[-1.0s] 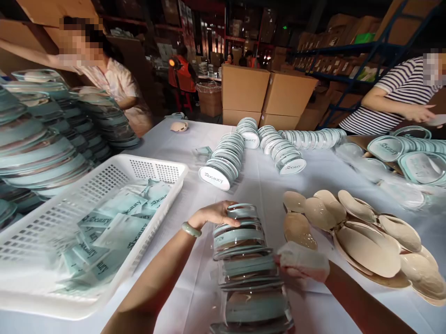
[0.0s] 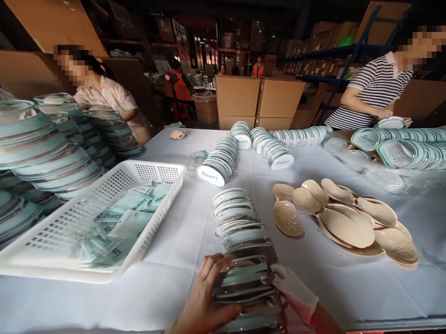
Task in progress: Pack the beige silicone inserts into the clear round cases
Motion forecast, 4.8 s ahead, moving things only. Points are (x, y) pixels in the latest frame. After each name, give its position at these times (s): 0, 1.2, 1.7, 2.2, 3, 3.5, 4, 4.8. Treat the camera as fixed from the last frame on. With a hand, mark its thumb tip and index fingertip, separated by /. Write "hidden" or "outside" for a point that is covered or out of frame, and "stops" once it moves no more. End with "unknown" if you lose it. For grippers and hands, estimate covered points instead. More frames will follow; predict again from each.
stack of clear round cases with mint trim: (242, 250) (247, 246) (247, 236) (247, 236) (233, 247) (230, 238) (145, 239) outside
clear round case with mint trim: hidden (255, 318) (249, 314) (247, 317) (244, 294) hidden hidden hidden
left hand: (238, 307)/(235, 260) outside/(242, 295) (240, 332)/(227, 293) (253, 329)/(248, 293) (228, 312)/(239, 262) unknown
right hand: (268, 270)/(270, 281) (286, 301)/(283, 301) (280, 330)/outside (248, 328)/outside (241, 233)/(237, 217) (229, 188)/(226, 189) unknown

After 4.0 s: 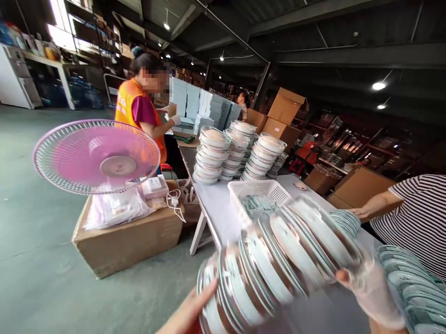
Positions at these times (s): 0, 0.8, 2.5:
stack of clear round cases with mint trim: (268, 250) (222, 163) (286, 173)
row of empty clear round cases: (415, 288) hidden (375, 314)

